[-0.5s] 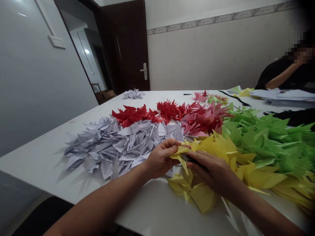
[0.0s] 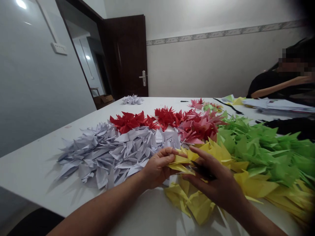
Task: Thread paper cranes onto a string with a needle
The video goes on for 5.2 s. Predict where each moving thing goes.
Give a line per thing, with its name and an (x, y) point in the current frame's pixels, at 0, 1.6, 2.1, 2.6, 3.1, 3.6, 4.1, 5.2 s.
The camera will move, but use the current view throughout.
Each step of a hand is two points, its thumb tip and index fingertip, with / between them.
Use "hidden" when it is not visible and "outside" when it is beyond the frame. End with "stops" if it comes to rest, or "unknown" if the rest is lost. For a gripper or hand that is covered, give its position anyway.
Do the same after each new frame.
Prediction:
black thread snips: (202, 170) outside outside outside (209, 147) (181, 162) (187, 169) (191, 163)
green paper crane: hidden hidden hidden (251, 133) (172, 152) (167, 146) (177, 152) (170, 144)
left hand: (176, 155)/(177, 154) (177, 161)/(179, 155) (177, 161)/(182, 162) (176, 162)/(179, 153) (176, 154)/(171, 145) (171, 148)/(167, 145) (175, 153)/(173, 148) (169, 147)/(168, 149)
right hand: (186, 172)/(187, 149) outside unknown

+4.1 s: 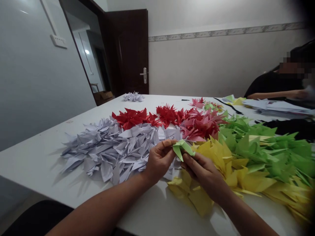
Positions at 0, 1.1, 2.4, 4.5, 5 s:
black thread snips: (191, 165) (195, 159) hidden hidden hidden
green paper crane: (182, 148) (174, 141) hidden hidden hidden
left hand: (181, 150)/(178, 144) (174, 143)/(172, 145) (191, 163)/(186, 157) (186, 164)/(190, 166) (186, 167)/(192, 171)
right hand: (183, 156)/(184, 166) (183, 157)/(178, 156) unknown

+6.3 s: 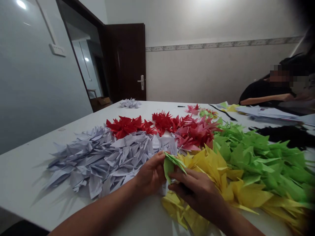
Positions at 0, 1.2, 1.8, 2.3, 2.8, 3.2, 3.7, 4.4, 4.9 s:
black thread snips: (185, 188) (191, 170) (203, 170) (261, 153) outside (271, 192) (193, 177) (188, 216) (189, 205)
green paper crane: (172, 165) (177, 159) (180, 161) (229, 140) (305, 162) hidden hidden hidden hidden
left hand: (166, 155)/(169, 154) (170, 165)/(169, 159) (170, 163)/(170, 159) (170, 163)/(176, 159) (169, 164)/(173, 159) (177, 178)/(176, 179) (175, 180)/(181, 181) (151, 151)/(157, 149) (164, 157)/(166, 159)
right hand: (173, 184)/(169, 178) (182, 168)/(178, 162) (188, 166)/(189, 155) (239, 144)/(241, 143) (302, 160)/outside (252, 183)/(247, 176) (186, 170)/(183, 166) (179, 202)/(175, 197) (180, 194)/(175, 192)

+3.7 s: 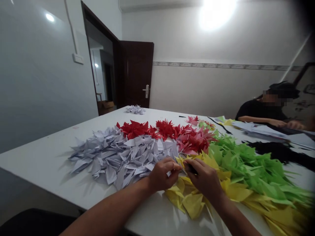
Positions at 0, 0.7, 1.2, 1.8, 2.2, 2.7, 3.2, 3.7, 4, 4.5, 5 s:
black thread snips: (192, 170) (187, 193) (188, 187) (189, 167) (198, 165) (190, 167) (187, 168) (206, 158) (211, 154) (214, 155) (216, 153)
white paper crane: hidden (169, 172) (169, 172) (173, 164) (180, 159) (175, 159) (176, 158) (191, 151) (197, 148) (202, 147) (204, 146)
left hand: (178, 171)/(182, 171) (161, 147)/(166, 146) (169, 155)/(171, 156) (175, 159)/(178, 159) (180, 167)/(180, 153) (175, 161)/(174, 150) (172, 159)/(172, 147) (175, 164)/(179, 153) (176, 168)/(181, 156) (162, 156)/(166, 151) (175, 164)/(176, 158)
right hand: (186, 164)/(184, 162) (181, 184)/(178, 181) (182, 179)/(178, 178) (179, 166)/(178, 160) (187, 162)/(185, 160) (181, 167)/(181, 165) (179, 169)/(177, 162) (194, 157)/(194, 156) (200, 151)/(200, 155) (203, 149)/(205, 155) (205, 149)/(206, 153)

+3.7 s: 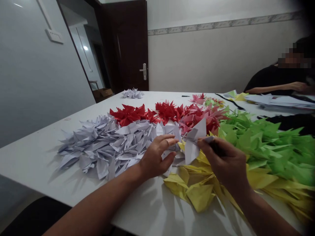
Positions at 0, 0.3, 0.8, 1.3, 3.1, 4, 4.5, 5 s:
black thread snips: (216, 147) (223, 142) (227, 142) (230, 140) (232, 141) (234, 140) (241, 137) (242, 138)
white paper crane: (195, 140) (203, 135) (209, 133) (212, 131) (214, 130) (215, 129) (222, 126) (222, 126)
left hand: (174, 156)/(180, 143) (177, 159)/(182, 144) (160, 145)/(165, 140) (176, 154)/(177, 147) (175, 134)/(178, 137) (146, 119)/(149, 122) (167, 120)/(169, 124) (146, 113)/(154, 112)
right hand: (199, 147)/(200, 146) (207, 139)/(207, 144) (212, 136)/(215, 143) (215, 135)/(215, 141) (219, 134)/(217, 140) (221, 133)/(219, 138) (226, 132)/(225, 139) (228, 131)/(225, 138)

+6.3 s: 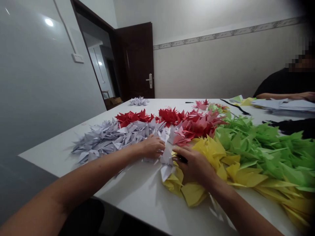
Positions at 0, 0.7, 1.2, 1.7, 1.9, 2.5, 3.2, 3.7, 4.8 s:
black thread snips: (181, 158) (167, 183) (171, 172) (196, 149) (199, 146) (197, 148) (190, 150) stops
white paper crane: (167, 161) (161, 162) stops
white paper crane: hidden hidden hidden (171, 129) (179, 139) (182, 146) (179, 143) (179, 141) (172, 134)
right hand: (176, 157)/(171, 151) (160, 178)/(159, 178) (167, 166)/(166, 168) (186, 143)/(183, 141) (189, 139)/(188, 137) (185, 143)/(183, 143) (180, 146)/(179, 147) (179, 146)/(182, 143) (180, 147)/(181, 146)

